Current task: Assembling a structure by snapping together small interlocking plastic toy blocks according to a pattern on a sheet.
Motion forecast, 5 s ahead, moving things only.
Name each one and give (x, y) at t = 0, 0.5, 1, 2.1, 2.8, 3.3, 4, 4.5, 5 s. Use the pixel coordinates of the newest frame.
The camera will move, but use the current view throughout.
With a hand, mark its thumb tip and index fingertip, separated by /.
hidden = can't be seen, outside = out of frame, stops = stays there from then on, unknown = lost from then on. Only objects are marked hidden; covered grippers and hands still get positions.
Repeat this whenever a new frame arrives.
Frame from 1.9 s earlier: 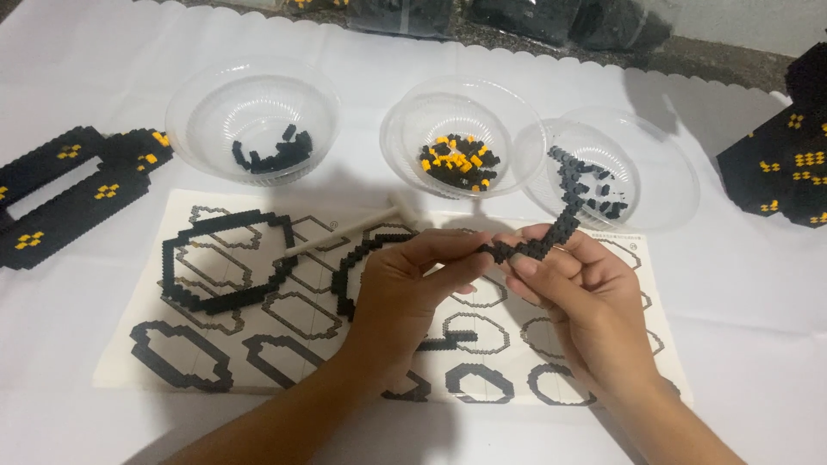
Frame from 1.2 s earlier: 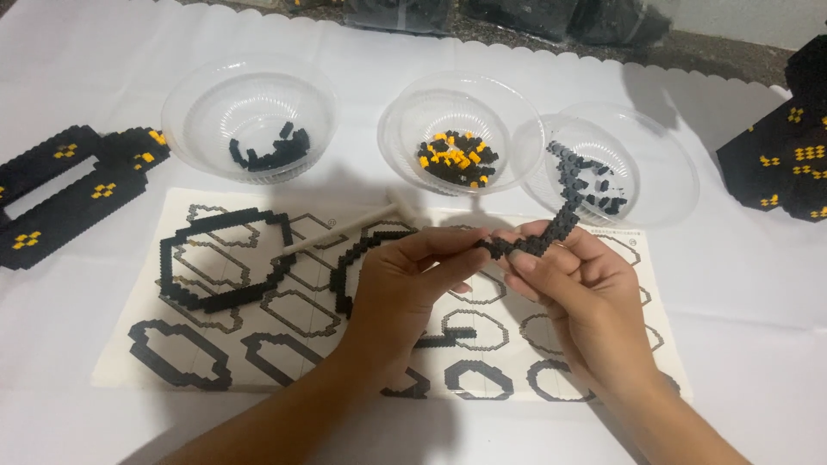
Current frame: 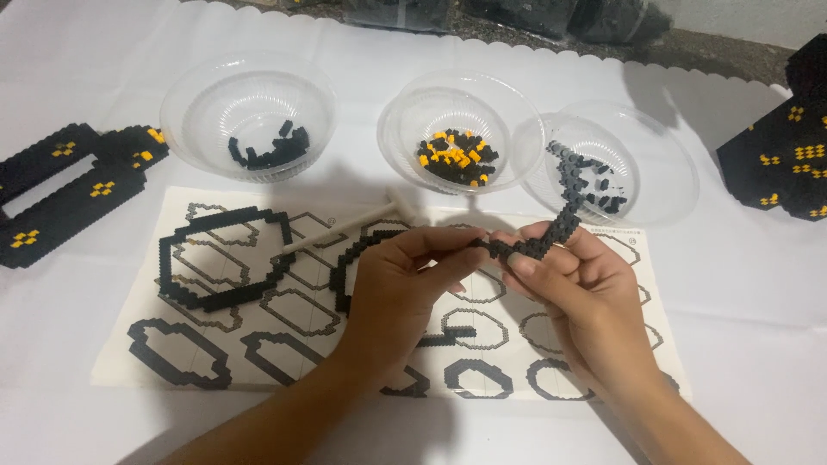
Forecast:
curved black block strip: (565, 221) (565, 220) (552, 231) (493, 274) (490, 273) (484, 277) (480, 279) (491, 271) (522, 231)
small white plastic mallet: (357, 221) (357, 221) (357, 221) (379, 212) (469, 287) (450, 222) (452, 232) (388, 201) (350, 224)
left hand: (482, 257)/(483, 239) (485, 257)/(482, 232) (490, 268)/(476, 229) (377, 211)/(376, 194) (451, 279)/(457, 284) (432, 215)/(438, 211) (432, 237)/(434, 228) (373, 198)/(374, 196) (461, 252)/(467, 244)
right hand: (522, 264)/(522, 236) (525, 262)/(525, 234) (504, 274)/(511, 244) (497, 313)/(498, 262) (485, 313)/(483, 255) (477, 319)/(485, 246) (473, 319)/(486, 249) (480, 308)/(487, 249) (516, 260)/(528, 224)

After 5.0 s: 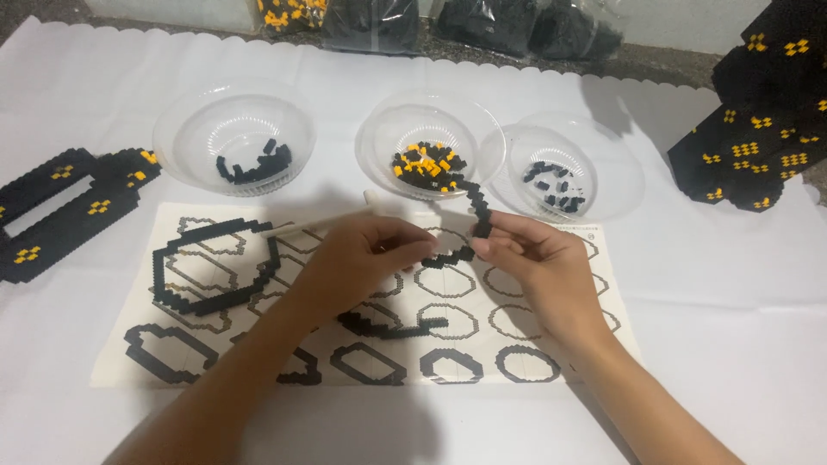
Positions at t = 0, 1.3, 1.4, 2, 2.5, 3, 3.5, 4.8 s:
curved black block strip: (482, 227) (469, 220) (470, 219) (481, 215) (488, 210) (493, 213) (493, 213) (482, 215)
left hand: (426, 247)/(433, 241) (428, 258)/(434, 245) (427, 258)/(434, 246) (432, 258)/(440, 243) (426, 258)/(436, 234) (432, 261)/(440, 241) (432, 262)/(440, 241) (375, 182)/(375, 182)
right hand: (478, 253)/(489, 222) (471, 259)/(467, 240) (472, 259)/(467, 240) (470, 262)/(467, 245) (477, 260)/(471, 239) (459, 277)/(465, 235) (458, 276)/(463, 236) (456, 271)/(457, 240)

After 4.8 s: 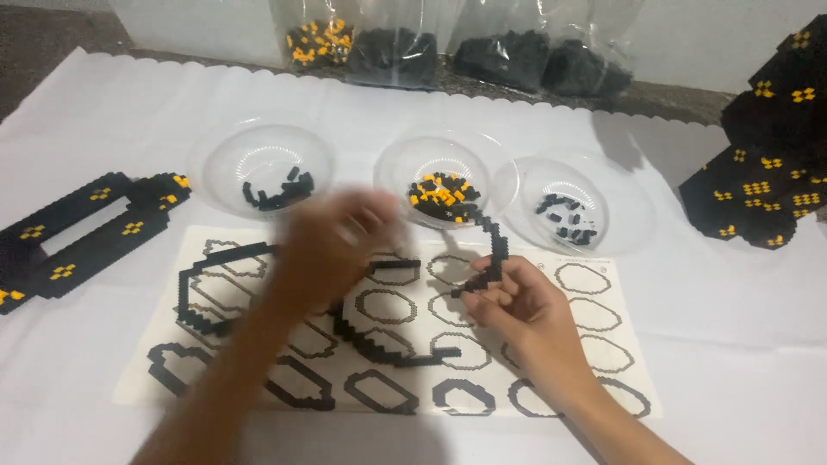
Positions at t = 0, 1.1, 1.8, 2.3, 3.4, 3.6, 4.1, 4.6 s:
curved black block strip: (499, 251) (506, 244) (505, 244) (505, 244) (512, 241) (511, 241) (535, 231) (529, 244)
clear plastic bowl of larger black blocks: (262, 165) (271, 167) (259, 166) (279, 169) (269, 173) stops
small black block: hidden hidden hidden hidden hidden hidden (356, 206) (379, 212)
left hand: (397, 218)/(397, 218) (273, 218)/(300, 208) (269, 219)/(291, 186) (286, 223)/(282, 230) (299, 206)/(298, 231) (313, 202)/(302, 213) (363, 199)/(365, 193) (392, 216)/(397, 206)
right hand: (472, 305)/(473, 275) (478, 297)/(480, 271) (477, 294)/(478, 269) (479, 296)/(479, 272) (479, 299)/(481, 266) (480, 299)/(481, 268) (502, 280)/(497, 261) (493, 298)/(488, 275)

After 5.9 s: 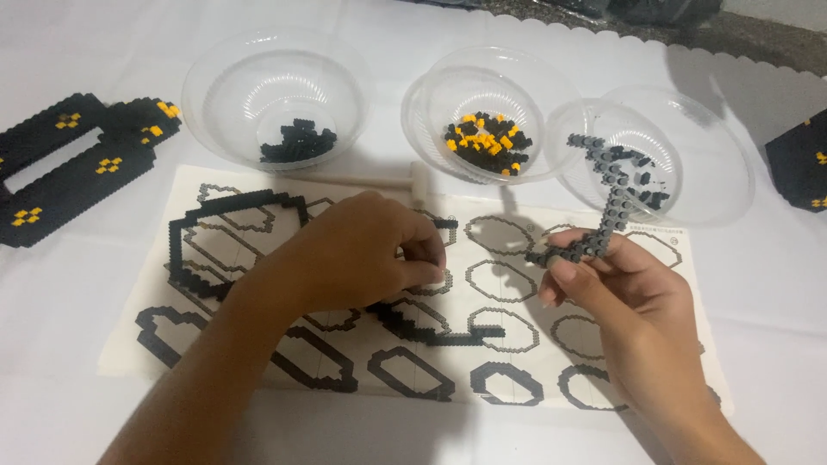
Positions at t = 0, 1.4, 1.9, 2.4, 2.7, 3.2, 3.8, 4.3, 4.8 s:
curved black block strip: (616, 207) (629, 207) (628, 204) (636, 209) (636, 208) (635, 209) (638, 221) (668, 224) (667, 228)
small black block: hidden hidden (476, 197) (521, 230) (508, 220) (498, 210) (527, 242) (551, 259) (554, 262)
left hand: (438, 281)/(436, 280) (456, 193)/(458, 186) (485, 212)/(498, 181) (511, 240)/(522, 207) (498, 226)/(510, 194) (488, 211)/(500, 184) (516, 246)/(532, 212) (545, 272)/(533, 252) (545, 276)/(532, 257)
right hand: (561, 269)/(553, 244) (573, 270)/(561, 245) (569, 267)/(556, 237) (567, 266)/(557, 235) (566, 265)/(563, 237) (567, 268)/(561, 239) (567, 272)/(566, 247) (592, 275)/(592, 246) (593, 276)/(596, 245)

